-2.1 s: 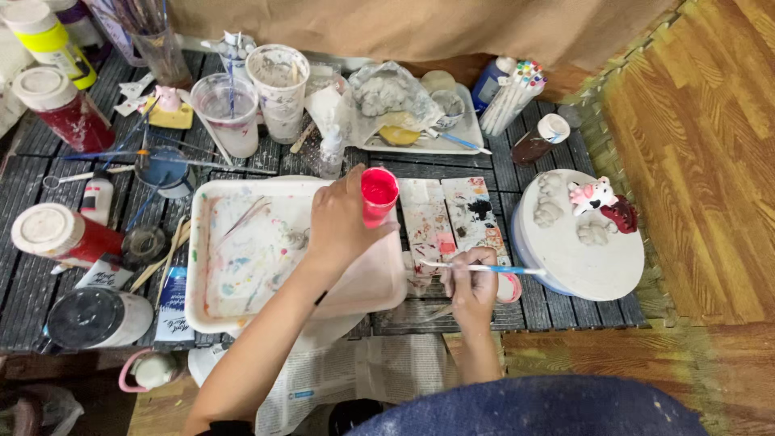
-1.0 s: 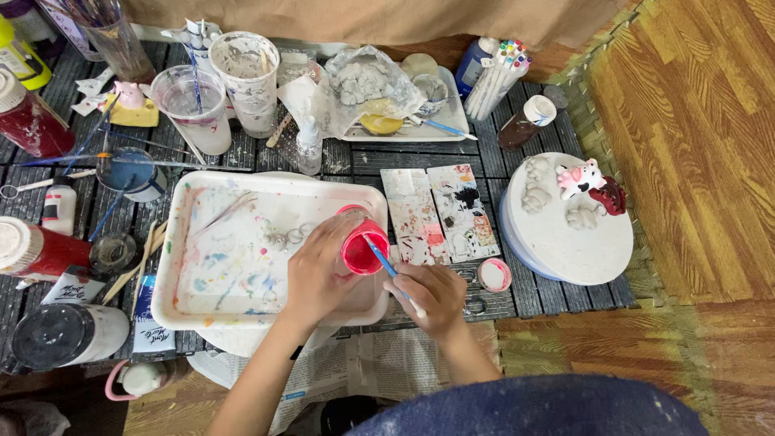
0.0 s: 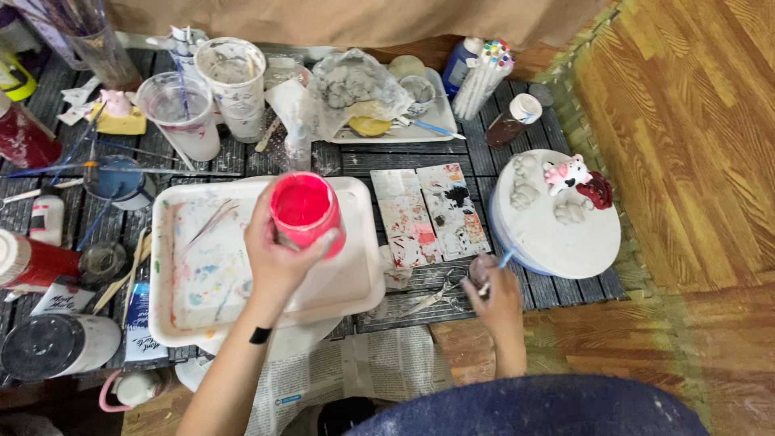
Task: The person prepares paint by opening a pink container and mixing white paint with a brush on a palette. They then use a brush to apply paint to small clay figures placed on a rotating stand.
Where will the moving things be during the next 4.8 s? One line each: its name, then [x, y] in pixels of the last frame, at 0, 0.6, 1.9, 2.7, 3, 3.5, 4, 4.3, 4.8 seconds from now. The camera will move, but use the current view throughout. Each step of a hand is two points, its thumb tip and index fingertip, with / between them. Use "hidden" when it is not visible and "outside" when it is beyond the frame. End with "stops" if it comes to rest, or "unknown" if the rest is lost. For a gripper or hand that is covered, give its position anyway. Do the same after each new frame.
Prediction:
pink paint jar: [306, 214] [353, 248] [366, 141] [354, 147] stops
white lid of the pink jar: [482, 270] [492, 275] [370, 125] [356, 132] stops
blue-handled paintbrush: [501, 264] [521, 255] [411, 109] [144, 170] outside [96, 265] [360, 239] [396, 237] [382, 241]
white paint jar: [73, 344] [73, 344] [73, 344] [73, 344] [122, 336] [198, 323] [340, 318] [341, 304] [330, 306]
black jar lid: [42, 346] [42, 346] [42, 346] [42, 346] [93, 337] [178, 320] [359, 294] [378, 297] [365, 297]
left hand: [331, 234]/[290, 182] [374, 273]/[346, 220] [376, 146]/[352, 114] [19, 349]/outside [66, 339]/outside [195, 318]/[155, 287] [339, 346]/[331, 273] [348, 326]/[332, 284] [337, 344]/[304, 290]
right hand: [471, 280]/[485, 266] [480, 280]/[502, 274] [371, 141]/[399, 129] [145, 258]/[128, 206] outside [115, 367]/[108, 328] [344, 314]/[359, 285] [362, 300]/[383, 289] [358, 304]/[369, 282]

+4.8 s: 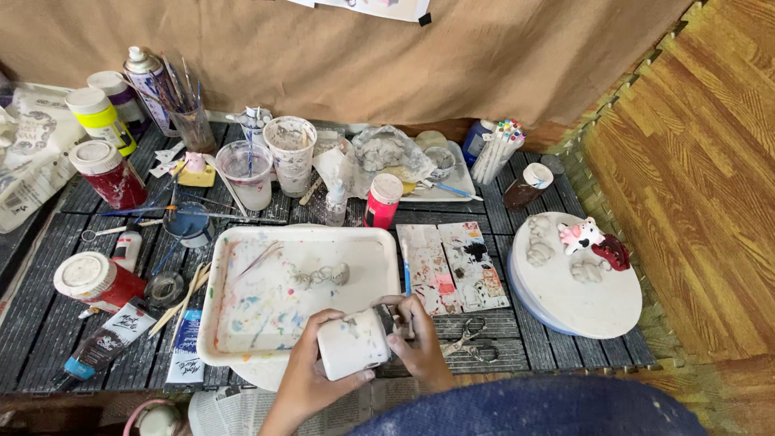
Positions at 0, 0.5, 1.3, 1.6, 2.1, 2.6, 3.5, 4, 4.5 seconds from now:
blue-handled paintbrush: [407, 277] [424, 280] [458, 302] [461, 305] [356, 351] [331, 338] [388, 329] [421, 288] [415, 289]
white paint jar: [354, 343] [315, 326] [303, 311] [309, 324] [319, 323] [318, 326] [319, 321] [243, 326] [211, 318]
left hand: [362, 373]/[335, 319] [295, 339]/[309, 318] [259, 312]/[284, 279] [261, 310]/[298, 281] [277, 312]/[305, 277] [278, 315]/[306, 278] [282, 308]/[309, 281] [244, 359]/[217, 319] [239, 322]/[177, 303]
right hand: [384, 333]/[393, 315] [375, 338]/[401, 308] [442, 333]/[440, 315] [496, 326]/[471, 328] [358, 368]/[367, 362] [328, 369]/[343, 350] [417, 325]/[414, 330] [440, 298]/[437, 304] [426, 312]/[432, 320]

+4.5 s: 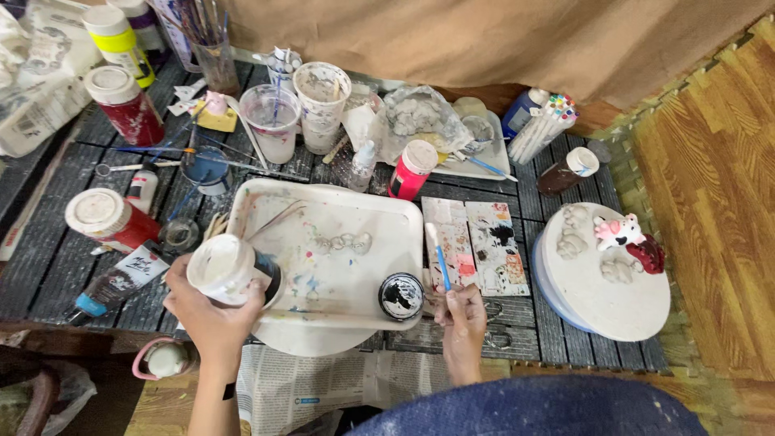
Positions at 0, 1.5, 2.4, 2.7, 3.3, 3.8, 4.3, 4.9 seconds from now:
blue-handled paintbrush: [443, 268] [501, 296] [490, 292] stops
white paint jar: [232, 272] [261, 265] stops
thin metal sculpting tool: [275, 219] [467, 309] hidden hidden hidden hidden hidden hidden
left hand: [261, 281]/[199, 254] [448, 342]/[451, 321] [469, 297]/[477, 285] stops
right hand: [452, 292]/[457, 302] [503, 318]/[508, 311] [490, 313]/[499, 310] stops

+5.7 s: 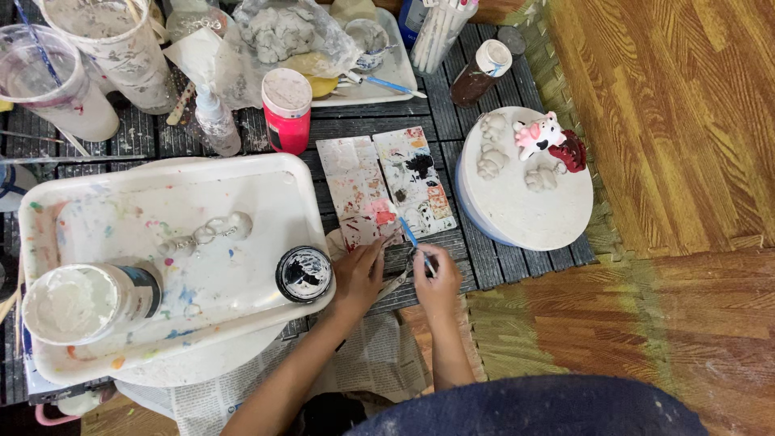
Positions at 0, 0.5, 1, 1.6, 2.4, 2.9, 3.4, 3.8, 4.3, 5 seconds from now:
blue-handled paintbrush: [412, 239] [408, 237] [408, 238] [407, 238] [412, 241] [436, 248] [432, 232] [426, 227] [429, 223] [422, 213]
left hand: [381, 255]/[381, 239] [380, 255]/[380, 238] [379, 256]/[379, 239] [379, 257]/[379, 238] [380, 255]/[380, 239] [376, 270]/[374, 254] stops
right hand: [419, 253]/[422, 248] [414, 253]/[418, 250] [413, 252]/[419, 251] [414, 253]/[419, 251] [418, 254]/[423, 249] [451, 253]/[448, 251] [444, 229]/[443, 229] [436, 225]/[435, 221] [443, 219]/[437, 217] [438, 214]/[435, 211]

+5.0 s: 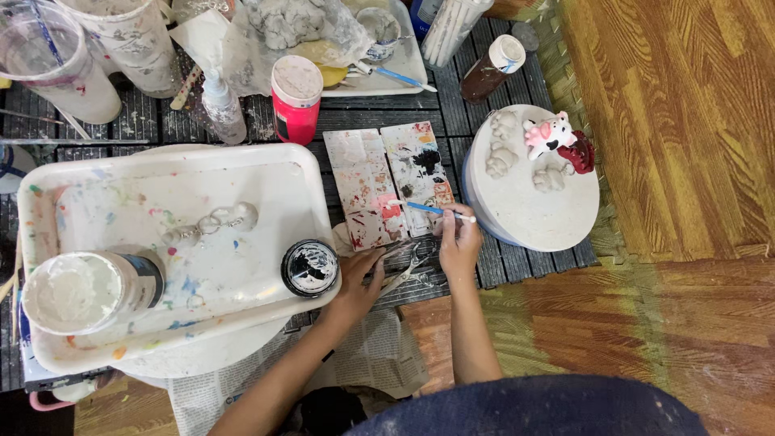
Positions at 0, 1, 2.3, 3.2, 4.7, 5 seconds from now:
blue-handled paintbrush: [431, 210] [433, 223] [429, 233] [444, 238] [104, 327] [138, 308]
white paint jar: [88, 289] [88, 289] [88, 289] [88, 289] [96, 318] [96, 313]
thin metal sculpting tool: [395, 248] [395, 248] [393, 247] [382, 306] [18, 398] [17, 389]
left hand: [382, 264]/[379, 250] [382, 264]/[379, 249] [379, 262]/[376, 249] [383, 318]/[390, 308] [116, 351]/[1, 357] [119, 353]/outside
right hand: [448, 212]/[445, 208] [447, 228]/[443, 223] [439, 235]/[440, 231] [457, 239]/[461, 243] [109, 328]/[118, 321] [163, 294]/[170, 289]

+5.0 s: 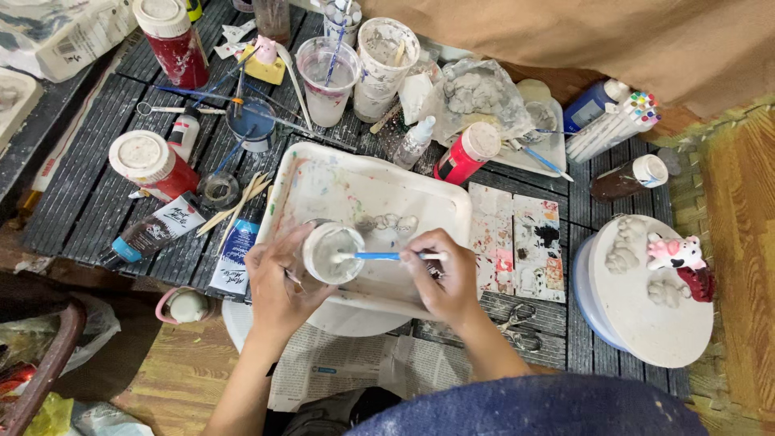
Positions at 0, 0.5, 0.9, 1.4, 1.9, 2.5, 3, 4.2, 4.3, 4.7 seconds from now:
blue-handled paintbrush: [387, 256] [554, 275] [549, 296] [531, 302] [532, 302] [535, 302] [534, 301] [533, 299] [532, 298] [537, 302]
thin metal sculpting tool: [292, 277] [336, 337] hidden hidden hidden hidden hidden hidden hidden hidden
left hand: [339, 283]/[307, 236] [362, 331]/[362, 320] [518, 328]/[508, 318] [514, 302]/[505, 302] stops
right hand: [406, 253]/[412, 252] [584, 288]/[581, 292] [556, 320]/[559, 326] [534, 322]/[541, 330] [532, 320]/[541, 330] [533, 316]/[542, 324] [532, 316]/[542, 326] [532, 315]/[541, 323] [531, 315]/[540, 323] [537, 319]/[545, 327]

